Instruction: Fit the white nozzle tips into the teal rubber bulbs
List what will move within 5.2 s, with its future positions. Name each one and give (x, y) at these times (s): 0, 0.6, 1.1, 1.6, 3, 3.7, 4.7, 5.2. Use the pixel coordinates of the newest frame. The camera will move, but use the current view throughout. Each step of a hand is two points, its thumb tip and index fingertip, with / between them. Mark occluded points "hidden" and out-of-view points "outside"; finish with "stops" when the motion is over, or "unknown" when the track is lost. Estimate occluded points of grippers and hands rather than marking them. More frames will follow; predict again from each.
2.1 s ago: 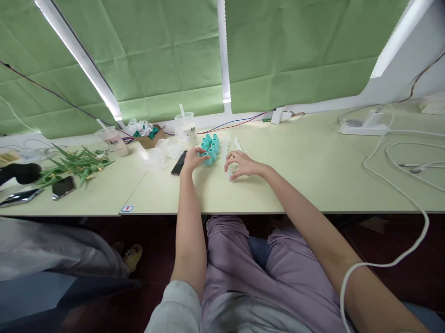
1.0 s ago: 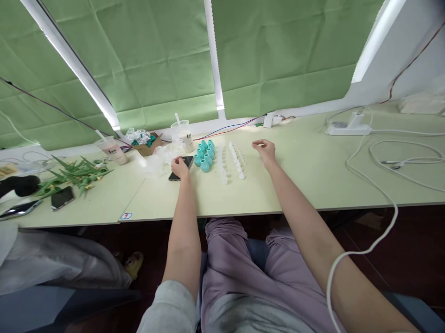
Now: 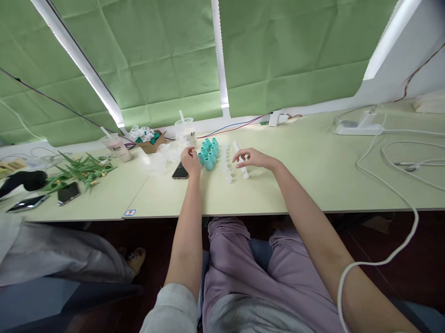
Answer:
translucent white nozzle collar: (229, 179) (230, 180) (232, 153) (233, 152) hidden (224, 165) (224, 171) (224, 175)
left hand: (192, 151)/(195, 149) (196, 150)/(199, 148) (236, 158)/(232, 151) (233, 156)/(233, 151) (206, 204)/(214, 193) (222, 166)/(224, 162) (219, 166)/(218, 159) (214, 163)/(216, 158)
right hand: (235, 166)/(234, 162) (227, 180)/(224, 174) (232, 152)/(235, 151) (233, 151)/(235, 150) (227, 188)/(224, 185) (234, 165)/(232, 160) (224, 177)/(224, 173) (242, 163)/(242, 161)

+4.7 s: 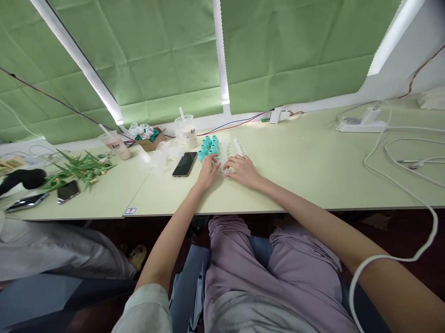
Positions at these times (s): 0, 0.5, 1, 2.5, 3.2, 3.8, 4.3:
white nozzle tip: (248, 171) (248, 171) (248, 171) (248, 171) (248, 171) (251, 154) (252, 140)
left hand: (220, 164)/(219, 157) (215, 161)/(217, 156) (188, 146)/(191, 141) (188, 152)/(192, 150) (185, 155)/(190, 154) (219, 147)/(220, 142) (249, 145)/(250, 141)
right hand: (225, 175)/(225, 170) (244, 160)/(243, 159) (254, 162)/(253, 162) (257, 141)/(255, 140) (250, 159)/(248, 153) (251, 149)/(250, 150) (251, 146)/(249, 147)

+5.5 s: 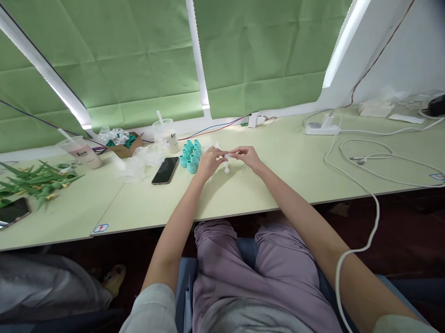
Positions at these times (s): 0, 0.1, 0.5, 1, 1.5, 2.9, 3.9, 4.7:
white nozzle tip: (227, 155) (227, 156) (228, 155) (227, 156) hidden (229, 154) (230, 151) (254, 152)
left hand: (226, 158)/(229, 154) (226, 158)/(229, 153) (227, 157)/(229, 153) (224, 156)/(231, 152) (227, 159)/(232, 153) (225, 156)/(231, 149) (225, 152)/(230, 147) (184, 147)/(187, 137)
right hand: (229, 155)/(229, 154) (229, 156)/(230, 155) (229, 154)/(230, 154) (230, 155)/(228, 156) (231, 155)/(229, 156) (231, 154)/(229, 155) (232, 150)/(225, 151) (257, 153)/(252, 152)

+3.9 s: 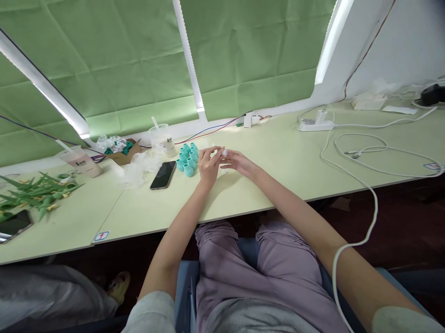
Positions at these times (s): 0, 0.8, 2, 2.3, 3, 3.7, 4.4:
translucent white nozzle collar: hidden (205, 179) (205, 179) (205, 179) (202, 178) (198, 170) (203, 152)
white nozzle tip: (225, 153) (250, 152) stops
left hand: (220, 155)/(224, 149) (179, 152)/(183, 141) (179, 154)/(182, 149) (193, 155)/(192, 150) (205, 181)/(206, 180) (200, 174)/(198, 170) (204, 154)/(205, 150)
right hand: (226, 152)/(220, 154) (253, 153)/(248, 152) (223, 173)/(223, 171) (221, 170)/(222, 170) (220, 165)/(221, 165) (221, 162)/(222, 162) (221, 171)/(221, 169)

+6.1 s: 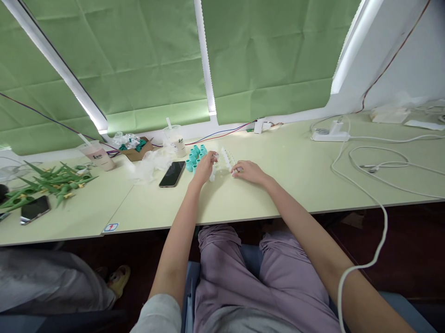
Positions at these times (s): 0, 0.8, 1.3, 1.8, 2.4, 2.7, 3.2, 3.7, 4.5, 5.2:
translucent white nozzle collar: (216, 158) (230, 161) (232, 165) (232, 165) (233, 161) (234, 164) (205, 152) (210, 155) (223, 159) (223, 161)
white nozzle tip: hidden (236, 159) (236, 166) (235, 165) (235, 158) (236, 162) (204, 148) (211, 151) (224, 157) hidden
left hand: (214, 159)/(218, 155) (227, 163)/(231, 161) (227, 167)/(232, 165) (227, 167)/(233, 165) (232, 163)/(234, 159) (233, 166)/(234, 169) (206, 151)/(206, 151) (210, 151)/(211, 151) (223, 155)/(223, 160) (224, 156)/(223, 161)
right hand: (233, 174)/(231, 173) (233, 161)/(233, 159) (232, 167)/(236, 167) (234, 167)/(236, 166) (235, 157)/(235, 156) (234, 162)/(235, 162) (225, 172)/(224, 170) (222, 171)/(222, 172) (226, 157)/(225, 156) (226, 158)/(224, 157)

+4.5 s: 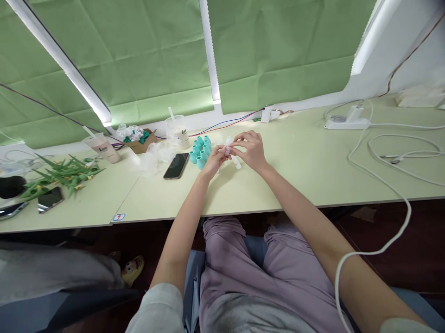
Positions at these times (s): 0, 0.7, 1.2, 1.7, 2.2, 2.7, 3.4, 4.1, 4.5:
translucent white nozzle collar: (227, 150) (227, 152) (228, 151) (229, 145) (229, 147) (230, 148) (230, 147) (231, 148) (244, 138)
white nozzle tip: (228, 147) hidden hidden (229, 142) (230, 145) (232, 146) (233, 144) (234, 145) (246, 137)
left hand: (228, 145)/(227, 151) (228, 147)/(227, 152) (230, 147)/(227, 152) (228, 146)/(225, 150) (230, 147)/(225, 151) (232, 149)/(227, 151) (231, 152)/(227, 152) (231, 155)/(229, 149) (203, 161)/(196, 154)
right hand: (230, 147)/(229, 147) (230, 148)/(228, 147) (229, 149)/(227, 146) (230, 146)/(228, 138) (231, 148)/(226, 146) (230, 148)/(229, 146) (230, 148)/(229, 143) (232, 146)/(230, 145) (240, 140)/(238, 138)

